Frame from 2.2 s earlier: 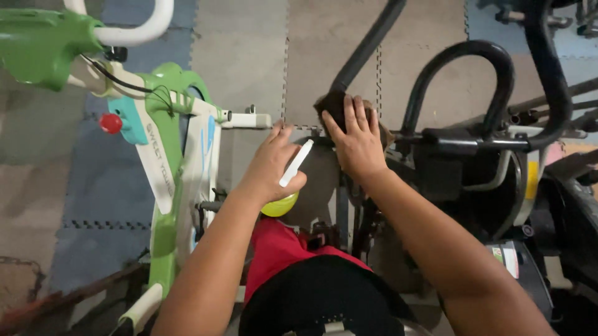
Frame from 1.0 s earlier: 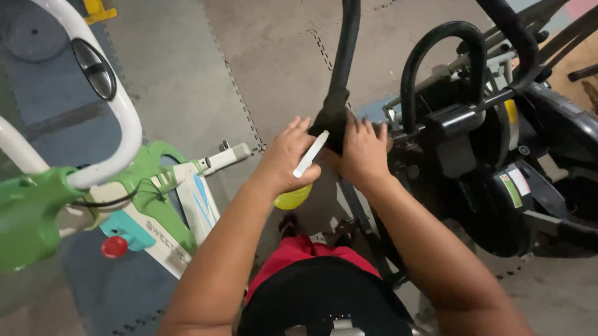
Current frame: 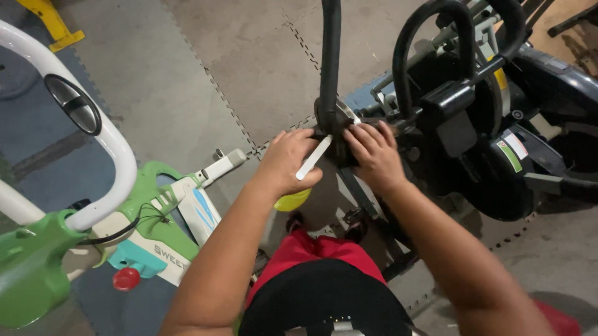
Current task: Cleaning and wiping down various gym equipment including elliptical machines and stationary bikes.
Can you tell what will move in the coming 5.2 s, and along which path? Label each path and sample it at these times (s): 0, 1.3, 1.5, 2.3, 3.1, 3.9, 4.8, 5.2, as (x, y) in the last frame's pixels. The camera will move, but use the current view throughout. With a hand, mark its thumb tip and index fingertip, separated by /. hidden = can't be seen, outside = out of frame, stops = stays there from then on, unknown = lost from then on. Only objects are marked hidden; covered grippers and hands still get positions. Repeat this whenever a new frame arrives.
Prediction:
yellow spray bottle with white trigger: (300, 183) (291, 166) (292, 153) (290, 72) outside outside outside outside
brown checked cleaning cloth: (353, 140) (319, 74) (323, 117) (319, 2) outside (461, 28) (402, 48) (406, 134)
left hand: (316, 172)/(317, 149) (300, 153)/(291, 124) (302, 139)/(293, 109) (300, 54)/(300, 29) outside outside outside outside
right hand: (356, 164)/(346, 131) (309, 115)/(310, 72) (342, 154)/(319, 124) (321, 29)/outside (435, 2)/outside (457, 19)/(465, 17) (389, 66)/(418, 42) (392, 144)/(427, 140)

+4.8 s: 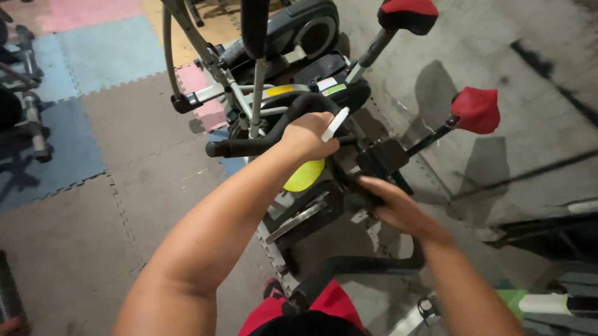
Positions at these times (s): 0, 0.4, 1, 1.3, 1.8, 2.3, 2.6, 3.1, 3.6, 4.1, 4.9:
yellow spray bottle with white trigger: (313, 157) (317, 171) (308, 206) (275, 234) (273, 268) (297, 267) (297, 265) (301, 262) (326, 250) (349, 250) (360, 250)
brown checked cleaning cloth: (363, 194) (410, 192) (395, 195) (412, 246) (379, 267) (353, 268) (369, 269) (360, 267) (409, 264) (408, 261) (431, 222)
left hand: (334, 141)/(328, 131) (341, 155)/(336, 148) (336, 194)/(331, 174) (299, 226)/(306, 203) (298, 262)/(305, 230) (338, 278)/(337, 239) (337, 282)/(328, 254) (334, 274)/(343, 255) (357, 271)/(368, 242) (379, 273)/(391, 242) (389, 276)/(394, 249)
right hand: (380, 207)/(363, 182) (421, 204)/(419, 178) (410, 220)/(403, 193) (394, 257)/(390, 235) (379, 296)/(373, 260) (352, 299)/(358, 266) (367, 294)/(379, 264) (360, 287)/(373, 260) (402, 290)/(413, 261) (413, 291)/(416, 259) (426, 245)/(409, 234)

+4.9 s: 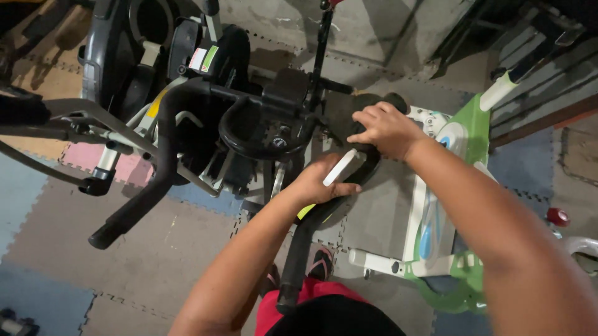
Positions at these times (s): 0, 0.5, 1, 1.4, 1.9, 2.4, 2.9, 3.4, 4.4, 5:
brown checked cleaning cloth: (360, 117) (356, 118) (361, 127) (369, 151) (356, 138) (364, 131) (368, 158) (347, 135) (371, 161) (370, 184)
right hand: (371, 139)/(351, 141) (362, 133)/(344, 132) (369, 137)/(353, 142) (386, 166)/(367, 156) (359, 142)/(361, 125) (375, 125)/(359, 131) (366, 169)/(373, 151) (354, 131)/(349, 115) (366, 127)/(355, 138) (376, 161)/(382, 161)

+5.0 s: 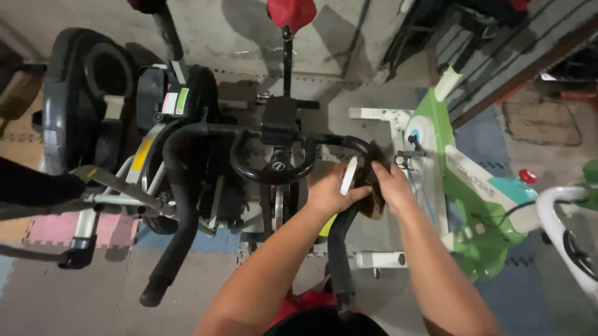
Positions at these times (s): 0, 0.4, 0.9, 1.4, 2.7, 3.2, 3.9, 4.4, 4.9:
yellow spray bottle with white trigger: (337, 203) (322, 212) (293, 232) (300, 239) (315, 235) (308, 262) (297, 304) (292, 301) (287, 298)
brown checked cleaning cloth: (374, 187) (394, 172) (352, 183) (344, 206) (351, 198) (360, 279) (331, 229) (350, 270) (344, 243)
left hand: (369, 194)/(347, 170) (354, 201)/(340, 172) (323, 222)/(311, 198) (328, 225)/(319, 202) (342, 228)/(310, 201) (335, 243)/(299, 222) (333, 306)/(302, 254) (325, 319)/(309, 263) (321, 318)/(305, 263)
right hand: (376, 165)/(378, 164) (389, 181)/(409, 153) (349, 181)/(350, 183) (361, 195)/(353, 192) (369, 186)/(354, 177) (363, 243)/(344, 251) (340, 229)/(335, 214) (368, 254)/(345, 244) (362, 240)/(349, 231)

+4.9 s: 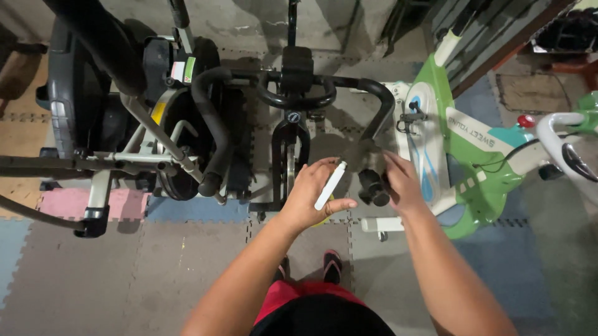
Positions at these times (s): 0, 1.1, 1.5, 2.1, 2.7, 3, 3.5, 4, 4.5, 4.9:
yellow spray bottle with white trigger: (323, 199) (319, 185) (313, 195) (319, 195) (302, 191) (301, 198) (305, 205) (314, 193) (328, 154) (340, 146)
brown checked cleaning cloth: (366, 163) (373, 133) (358, 178) (417, 167) (347, 154) (380, 190) (429, 225) (361, 184) (363, 113) (368, 116)
left hand: (356, 210)/(338, 169) (347, 194)/(328, 158) (340, 205)/(327, 163) (348, 210)/(336, 166) (329, 207)/(320, 161) (329, 217)/(324, 168) (331, 221)/(332, 174) (342, 202)/(338, 158) (356, 161)/(341, 131) (365, 139)/(353, 119)
right hand: (384, 158)/(371, 153) (357, 130)/(367, 130) (346, 182)/(358, 181) (444, 151)/(422, 144) (367, 141)/(350, 137) (393, 175)/(361, 171) (440, 227)/(456, 200) (381, 175)/(367, 178) (372, 112)/(371, 111) (364, 140)/(368, 125)

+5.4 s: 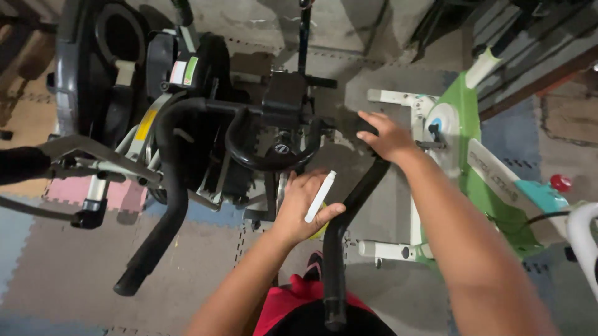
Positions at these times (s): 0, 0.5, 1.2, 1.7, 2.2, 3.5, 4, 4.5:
yellow spray bottle with white trigger: (317, 210) (311, 219) (257, 253) (170, 281) (120, 285) (124, 313) (142, 247) (129, 233)
brown checked cleaning cloth: (360, 131) (370, 135) (334, 203) (276, 257) (120, 246) (194, 193) (203, 174) (172, 169)
left hand: (343, 210)/(329, 178) (338, 215)/(322, 184) (283, 258)/(283, 219) (188, 286)/(201, 241) (143, 279)/(138, 259) (136, 286)/(136, 265) (162, 230)/(159, 217) (147, 223)/(150, 205)
right hand: (362, 135)/(363, 111) (385, 128)/(369, 131) (365, 212)/(349, 205) (300, 260)/(290, 240) (142, 254)/(134, 236) (209, 182)/(175, 180) (214, 171)/(194, 168) (191, 169)/(188, 172)

